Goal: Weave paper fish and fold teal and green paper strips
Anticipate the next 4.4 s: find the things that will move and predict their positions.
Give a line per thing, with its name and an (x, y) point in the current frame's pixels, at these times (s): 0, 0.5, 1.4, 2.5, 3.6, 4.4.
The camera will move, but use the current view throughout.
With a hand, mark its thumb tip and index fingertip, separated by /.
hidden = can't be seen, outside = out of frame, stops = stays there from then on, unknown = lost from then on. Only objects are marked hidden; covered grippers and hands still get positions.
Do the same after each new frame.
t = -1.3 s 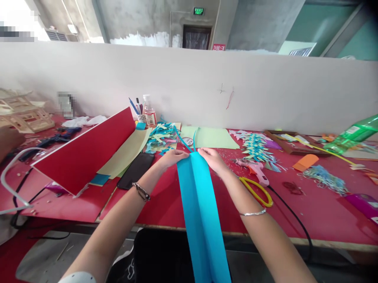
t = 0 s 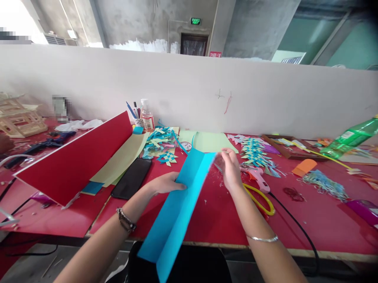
teal paper strip: (179, 208) (182, 208) (187, 204) (187, 224) (185, 220) (197, 217)
left hand: (188, 189)/(192, 187) (186, 194)/(196, 184) (180, 241)/(186, 207) (184, 171)/(185, 165) (187, 162)/(174, 173) (184, 171)/(183, 167)
right hand: (224, 152)/(221, 150) (199, 215)/(198, 219) (219, 199)/(209, 199) (196, 169)/(196, 165) (197, 167)/(196, 168) (203, 165)/(206, 159)

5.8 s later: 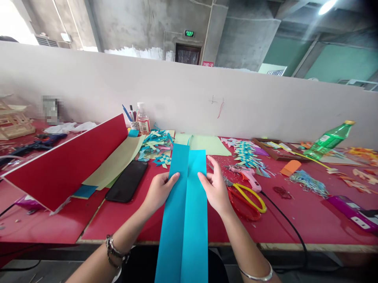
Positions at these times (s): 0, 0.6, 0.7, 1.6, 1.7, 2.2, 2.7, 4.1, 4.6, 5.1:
teal paper strip: (196, 216) (194, 208) (196, 208) (194, 188) (188, 186) (195, 189) (202, 184) (198, 185) stops
teal paper strip: (173, 212) (174, 208) (174, 205) (171, 192) (170, 192) (175, 189) (163, 184) (116, 158) (116, 156) hidden
left hand: (180, 174)/(176, 187) (174, 172)/(172, 182) (171, 168)/(170, 178) (167, 173)/(162, 186) (166, 172)/(166, 180) (175, 181)/(170, 193) (162, 174)/(158, 185) (107, 166)/(112, 160) (120, 165)/(117, 163) unknown
right hand: (201, 173)/(208, 158) (200, 173)/(211, 156) (194, 181)/(207, 159) (202, 176)/(214, 158) (195, 184)/(204, 163) (202, 176)/(204, 171) (212, 172)/(214, 169) (200, 176)/(196, 177) stops

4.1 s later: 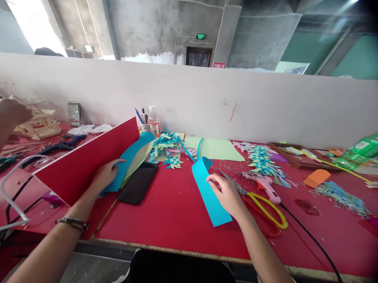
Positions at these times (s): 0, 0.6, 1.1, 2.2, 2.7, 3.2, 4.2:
teal paper strip: (128, 160) (128, 158) hidden (125, 160) (99, 194) stops
long pale green paper sheets: (139, 158) (139, 158) (139, 158) (139, 158) (142, 153) (140, 156) (127, 162)
left hand: (120, 167)/(125, 161) (132, 167)/(129, 164) unknown

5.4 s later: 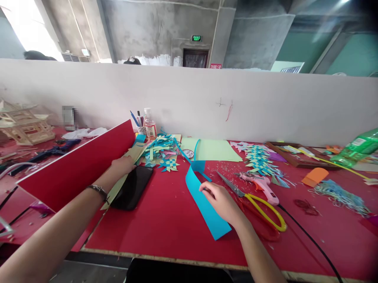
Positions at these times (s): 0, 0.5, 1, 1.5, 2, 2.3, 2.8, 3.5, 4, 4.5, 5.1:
teal paper strip: (203, 200) (192, 180) (196, 224) (193, 227) (188, 221) (189, 220) (187, 220) (179, 219) (181, 219) (185, 219) (185, 218)
left hand: (139, 161)/(137, 156) (178, 199)/(190, 184) (185, 226)/(182, 228) (167, 237)/(170, 237) (171, 226)/(171, 226) (171, 218)/(166, 222) (162, 219)/(156, 221) (153, 219)/(146, 226) (152, 219)/(146, 225) (148, 218)/(137, 227) (145, 218)/(150, 214)
right hand: (205, 191)/(200, 193) (199, 205)/(189, 203) (209, 228)/(198, 223) (193, 236)/(186, 231) (192, 225)/(193, 230) (193, 219)/(197, 221) (194, 217)/(198, 220) (173, 219)/(179, 221) stops

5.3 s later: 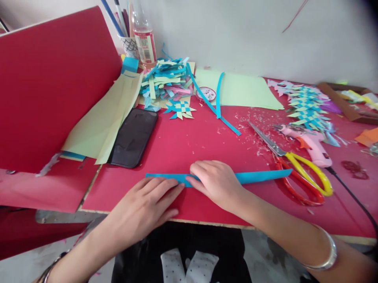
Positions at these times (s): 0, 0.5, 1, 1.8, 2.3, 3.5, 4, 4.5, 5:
left hand: (172, 208)/(183, 188) (194, 223)/(191, 188) (177, 220)/(178, 184) (179, 219)/(186, 184) (198, 231)/(192, 186) (265, 239)/(246, 184) (264, 236)/(247, 184) (209, 226)/(206, 181) (161, 220)/(153, 182)
right hand: (188, 176)/(195, 179) (189, 176)/(195, 179) (193, 178)/(201, 179) (235, 177)/(239, 180) (232, 175)/(237, 179) (246, 178)/(252, 180) (253, 173)/(260, 182) stops

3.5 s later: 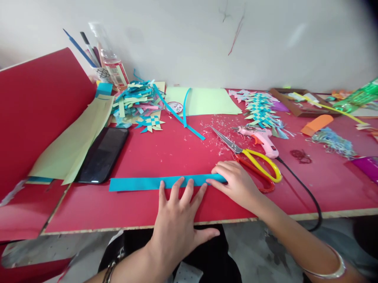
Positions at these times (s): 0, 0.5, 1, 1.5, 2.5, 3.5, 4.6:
teal paper strip: (174, 182) (173, 183) (175, 183) (174, 183) (171, 181) (171, 182) (165, 185)
left hand: (221, 231)/(207, 184) (221, 229)/(208, 184) (175, 229)/(171, 186) (130, 231)/(122, 195) (214, 227)/(202, 185) (192, 224)/(185, 185) (142, 199)/(132, 173)
right hand: (209, 179)/(215, 180) (214, 174)/(222, 180) (214, 174)/(222, 181) (214, 175)/(221, 181) (215, 177)/(219, 176) (213, 210)/(203, 183) (187, 185)/(176, 181)

